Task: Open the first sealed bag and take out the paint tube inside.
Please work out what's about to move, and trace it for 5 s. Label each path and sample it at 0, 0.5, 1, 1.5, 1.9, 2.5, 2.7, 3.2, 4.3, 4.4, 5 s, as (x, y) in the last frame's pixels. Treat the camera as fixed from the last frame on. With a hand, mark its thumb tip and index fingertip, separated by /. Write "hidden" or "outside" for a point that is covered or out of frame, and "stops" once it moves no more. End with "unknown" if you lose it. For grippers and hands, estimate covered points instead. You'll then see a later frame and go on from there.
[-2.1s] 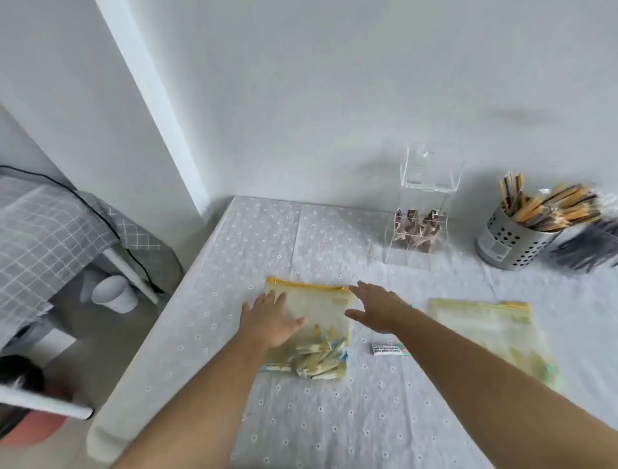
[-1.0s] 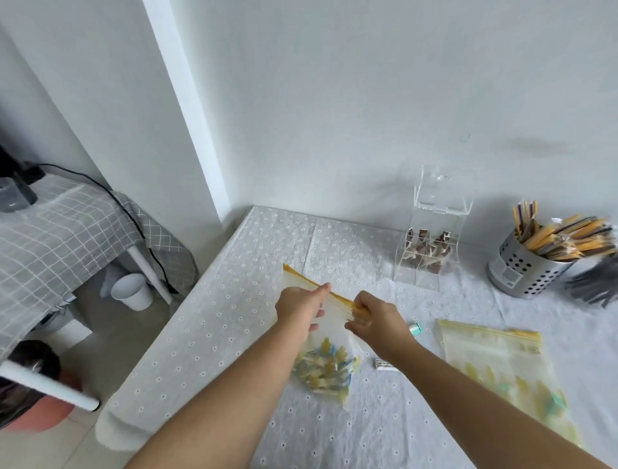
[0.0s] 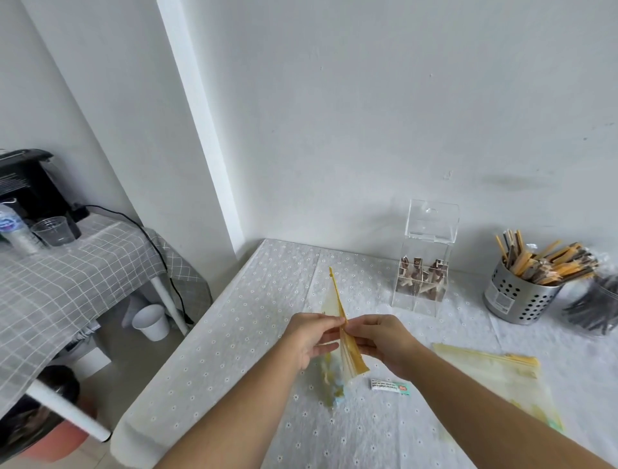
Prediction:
translucent zip bag with yellow seal: (337, 343) (339, 346) (340, 347) (339, 343) (345, 329) (339, 340) (337, 326) (336, 336) (323, 317) (325, 315) (324, 309)
left hand: (346, 322)/(342, 322) (340, 325)/(342, 323) (348, 324)/(341, 332) (350, 344)/(352, 351) (335, 331)/(338, 335) (322, 314)/(325, 317) (336, 323)/(334, 327) (329, 314)/(325, 319) (298, 283)/(295, 283) (303, 294)/(303, 290) (295, 297)/(307, 273)
right hand: (347, 331)/(342, 330) (343, 331)/(344, 334) (346, 320)/(351, 325) (342, 322)/(348, 328) (352, 321)/(353, 331) (361, 330)/(359, 345) (351, 318)/(354, 320) (356, 321)/(355, 321) (362, 294)/(364, 299) (355, 291)/(358, 297) (358, 297)/(359, 301)

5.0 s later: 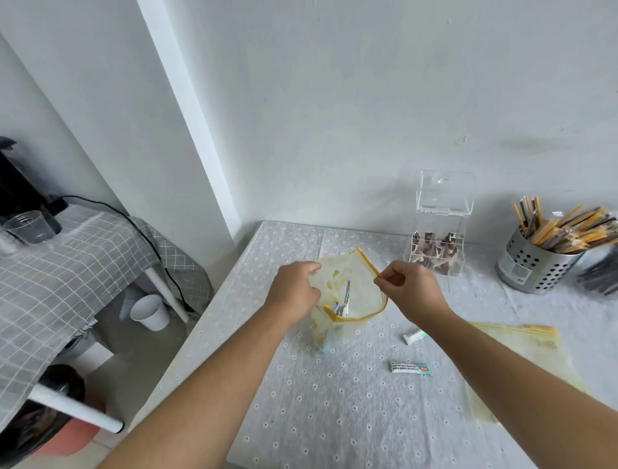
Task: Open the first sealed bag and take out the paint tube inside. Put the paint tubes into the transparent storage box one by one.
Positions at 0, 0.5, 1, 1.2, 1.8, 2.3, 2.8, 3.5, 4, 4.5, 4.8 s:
translucent zip bag with yellow seal: (343, 298) (338, 296) (338, 299) (334, 300) (335, 297) (334, 300) (336, 297) (371, 276) (379, 267) (378, 267) (371, 278)
bunch of blue and white paint tubes: hidden hidden hidden hidden (323, 327) (321, 322) (345, 300) (438, 237) (426, 257) (422, 264) (422, 264)
left hand: (309, 286)/(319, 259) (323, 303)/(327, 266) (321, 331)/(327, 270) (318, 328)/(324, 270) (312, 320)/(324, 271) (310, 322)/(324, 274) (321, 302)/(329, 255) (353, 280)/(356, 242) (352, 272)/(365, 239) (358, 277)/(367, 237) (354, 288)/(367, 246)
right hand: (377, 282)/(379, 286) (364, 291)/(376, 292) (332, 327)/(315, 300) (327, 330)/(312, 305) (330, 330)/(319, 316) (326, 314)/(320, 316) (344, 288)/(340, 288) (435, 227)/(441, 227) (422, 243)/(430, 241) (403, 244)/(405, 239) (368, 281)/(364, 268)

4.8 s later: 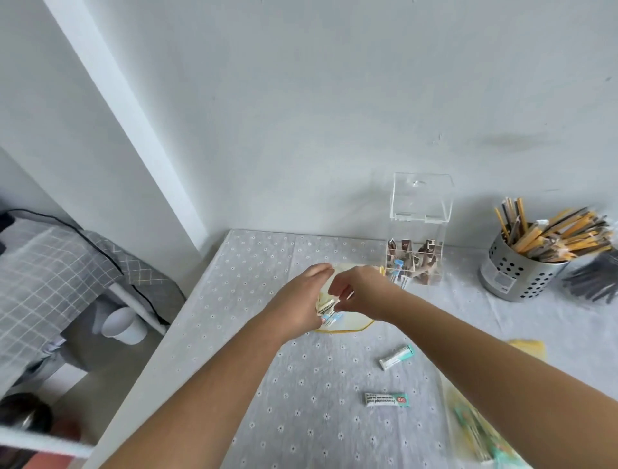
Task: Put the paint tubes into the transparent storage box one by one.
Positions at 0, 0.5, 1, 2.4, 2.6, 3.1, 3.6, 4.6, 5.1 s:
translucent zip bag with yellow seal: (338, 305) (340, 300) (338, 310) (350, 293) (350, 293) (352, 292) (348, 295) (346, 294) (344, 309)
bunch of blue and white paint tubes: hidden hidden (326, 312) (413, 232) (408, 247) (403, 275) hidden hidden hidden
left hand: (317, 318)/(333, 267) (309, 319)/(332, 276) (307, 319)/(331, 272) (320, 303)/(337, 261) (318, 305)/(337, 262) (319, 306)/(339, 263) (338, 322)/(337, 260) (319, 319)/(335, 270) (318, 320)/(332, 270)
right hand: (335, 307)/(331, 291) (336, 329)/(322, 308) (325, 317)/(322, 306) (411, 218)/(412, 218) (406, 233)/(407, 230) (398, 258)/(393, 254) (359, 271)/(356, 265) (334, 316)/(325, 303) (318, 315)/(319, 311)

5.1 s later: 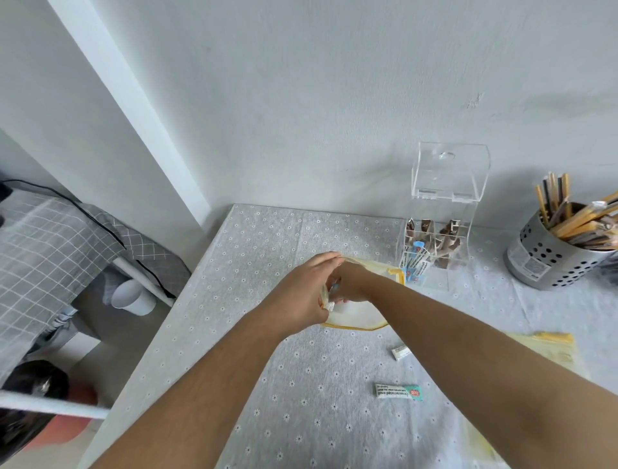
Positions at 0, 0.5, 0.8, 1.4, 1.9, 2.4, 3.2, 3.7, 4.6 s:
translucent zip bag with yellow seal: (357, 300) (354, 301) (356, 291) (369, 287) (372, 289) stops
bunch of blue and white paint tubes: (331, 295) (338, 291) (354, 293) (428, 229) (426, 248) (421, 245) (425, 244) (423, 260) (427, 239)
left hand: (328, 311)/(345, 255) (324, 308)/(345, 254) (326, 306)/(350, 253) (337, 305)/(352, 250) (337, 306)/(357, 254) (341, 305)/(361, 251) (338, 305)/(358, 252) (341, 306)/(362, 252) (344, 306)/(366, 254)
right hand: (326, 301)/(328, 297) (340, 286)/(341, 287) (356, 281)/(351, 284) (443, 209)/(442, 213) (425, 229)/(422, 231) (420, 230)/(414, 229) (425, 221)/(418, 222) (421, 245)/(415, 246) (433, 221)/(428, 223)

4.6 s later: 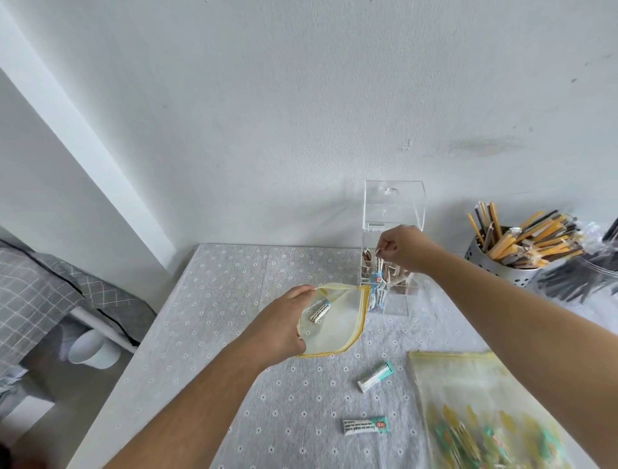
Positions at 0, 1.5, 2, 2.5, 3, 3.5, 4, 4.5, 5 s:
translucent zip bag with yellow seal: (331, 319) (321, 319) (314, 318) (307, 315) (305, 315) (306, 321) (308, 330) (307, 321) (314, 325)
bunch of blue and white paint tubes: hidden hidden hidden hidden (289, 339) (292, 331) (292, 332) (305, 322) (389, 255)
left hand: (302, 343)/(321, 288) (302, 344)/(304, 282) (285, 351)/(297, 289) (273, 343)/(292, 290) (273, 344)/(293, 292) (275, 342)/(293, 290) (276, 349)/(295, 295) (283, 341)/(298, 285) (282, 347)/(298, 292)
right hand: (382, 252)/(379, 254) (329, 294)/(328, 287) (295, 347)/(286, 319) (304, 329)/(297, 326) (295, 329)/(286, 321) (294, 341)/(289, 324) (292, 328)/(288, 328) (313, 314)/(304, 313) (394, 242)/(388, 241)

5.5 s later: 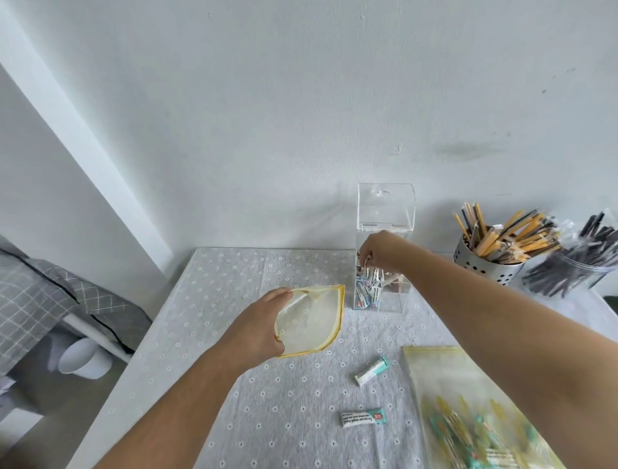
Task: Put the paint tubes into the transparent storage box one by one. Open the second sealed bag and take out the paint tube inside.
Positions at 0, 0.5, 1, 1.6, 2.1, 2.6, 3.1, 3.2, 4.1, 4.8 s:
translucent zip bag with yellow seal: (308, 320) (312, 316) (313, 315) (312, 315) (305, 327) (281, 334) (266, 365) stops
left hand: (278, 342)/(293, 290) (282, 336)/(299, 288) (282, 334)/(300, 288) (281, 333)/(299, 286) (265, 329)/(293, 287) (241, 336)/(239, 344) (225, 351)/(210, 334) (240, 362)/(231, 334) (282, 372)/(275, 334) (443, 382)/(410, 348)
right hand: (371, 261)/(363, 265) (373, 273)/(364, 280) (377, 271)/(373, 285) (374, 267)/(364, 265) (336, 312)/(327, 303) (308, 312)/(306, 315) (293, 330)/(305, 312) (267, 344)/(276, 322) (319, 357)/(320, 336) (466, 386)/(459, 341)

